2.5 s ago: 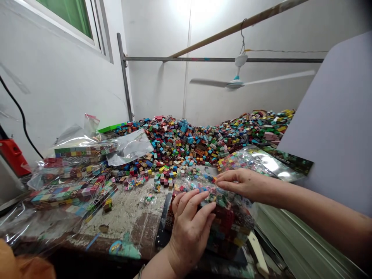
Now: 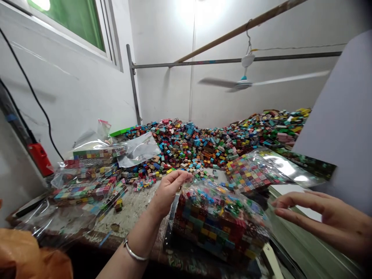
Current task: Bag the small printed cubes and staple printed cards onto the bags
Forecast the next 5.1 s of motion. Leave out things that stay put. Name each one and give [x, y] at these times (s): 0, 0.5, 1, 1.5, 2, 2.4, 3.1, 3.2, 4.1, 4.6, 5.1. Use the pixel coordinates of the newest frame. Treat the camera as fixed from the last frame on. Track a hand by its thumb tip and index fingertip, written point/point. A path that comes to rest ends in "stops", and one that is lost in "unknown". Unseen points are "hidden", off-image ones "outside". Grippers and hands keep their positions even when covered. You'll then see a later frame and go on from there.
clear plastic bag of colorful printed cubes: [219, 222] [216, 221] [217, 216] [217, 215] [217, 213] [216, 213] [215, 214] [216, 214] [210, 187] [203, 196] [203, 214]
left hand: [187, 173]/[192, 178] [193, 181]/[195, 185] [178, 170]/[180, 175] [193, 176]/[188, 171] [194, 174]/[193, 177] [194, 176]/[196, 177] [193, 176]/[196, 178] [193, 177]/[195, 179] [201, 184]/[197, 170] [191, 205]/[189, 192] [208, 269]/[213, 267]

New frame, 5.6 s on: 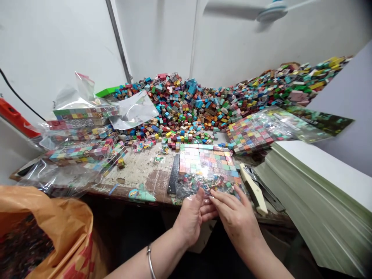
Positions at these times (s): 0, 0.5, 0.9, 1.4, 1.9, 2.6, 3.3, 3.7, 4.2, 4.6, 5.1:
clear plastic bag of colorful printed cubes: [206, 169] [209, 169] [208, 170] [207, 169] [208, 169] [209, 170] [212, 172] stops
left hand: [202, 188]/[214, 193] [210, 193]/[211, 197] [209, 194]/[211, 197] [208, 190]/[211, 194] [210, 193]/[210, 195] [211, 191]/[209, 194] [215, 196]/[214, 199] stops
right hand: [218, 203]/[209, 199] [232, 219]/[223, 210] [229, 202]/[224, 192] [225, 203]/[218, 199] [234, 198]/[226, 187] [233, 213]/[229, 200] [239, 233]/[228, 207] [238, 230]/[226, 203] [242, 245]/[235, 215] [245, 247]/[235, 218] [236, 224]/[230, 203]

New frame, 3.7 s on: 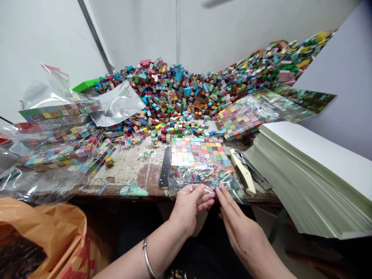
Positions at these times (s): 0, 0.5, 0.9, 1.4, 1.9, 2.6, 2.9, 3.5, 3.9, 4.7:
clear plastic bag of colorful printed cubes: [201, 162] [200, 163] [201, 163] [201, 164] [198, 164] [199, 164] [198, 164] [195, 165] [194, 165] [191, 163]
right hand: [228, 213]/[216, 189] [231, 227]/[224, 200] [234, 227]/[224, 202] [226, 208]/[221, 188] [228, 210]/[221, 191] [224, 199]/[216, 190] [227, 209]/[215, 197] [223, 198]/[215, 179] [223, 192]/[215, 185] [217, 185]/[212, 183]

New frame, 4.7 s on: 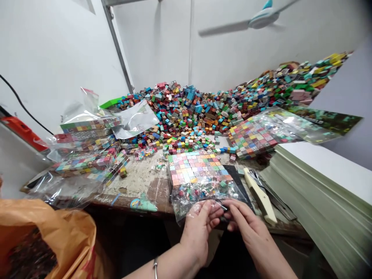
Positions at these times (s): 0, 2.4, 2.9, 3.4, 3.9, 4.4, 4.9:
clear plastic bag of colorful printed cubes: [201, 180] [180, 184] [148, 179] [140, 183] [149, 179] [143, 176] [145, 176]
left hand: [210, 200]/[214, 203] [151, 171]/[152, 173] [123, 178]/[124, 178] [110, 187]/[111, 189] [123, 183]/[123, 187] [172, 178]/[175, 166] [171, 179]/[174, 169]
right hand: [229, 207]/[224, 204] [205, 185]/[206, 191] [171, 172]/[173, 174] [163, 174]/[164, 176] [175, 170]/[176, 171] [175, 167]/[179, 171] [182, 165]/[183, 166]

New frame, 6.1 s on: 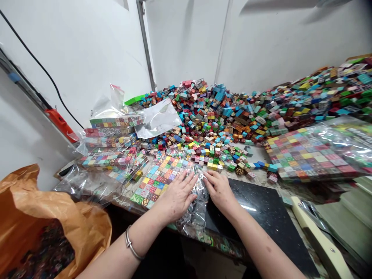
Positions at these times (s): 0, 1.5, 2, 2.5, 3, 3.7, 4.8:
left hand: [197, 197]/[200, 177] [200, 186]/[201, 173] [199, 187]/[200, 173] [201, 192]/[200, 182] [206, 209]/[201, 195] [199, 202]/[200, 201] [201, 208]/[205, 202]
right hand: [205, 179]/[199, 174] [194, 212]/[193, 198] [209, 193]/[210, 192] [204, 182]/[207, 187] [204, 184]/[206, 186] [204, 189]/[207, 185] [203, 180]/[203, 188]

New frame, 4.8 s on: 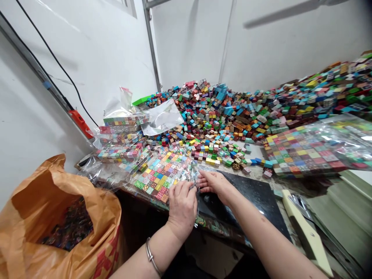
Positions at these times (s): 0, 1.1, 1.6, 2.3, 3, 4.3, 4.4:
left hand: [195, 193]/[198, 189] [198, 197]/[197, 185] [184, 192]/[189, 184] [188, 194]/[189, 186] [192, 197]/[190, 187] [191, 201]/[189, 192] [189, 200]/[189, 195]
right hand: [198, 171]/[198, 178] [198, 179]/[200, 177] [195, 178]/[198, 178] [194, 182]/[198, 181] [194, 180]/[197, 181] [193, 186]/[196, 185] [193, 186]/[196, 185]

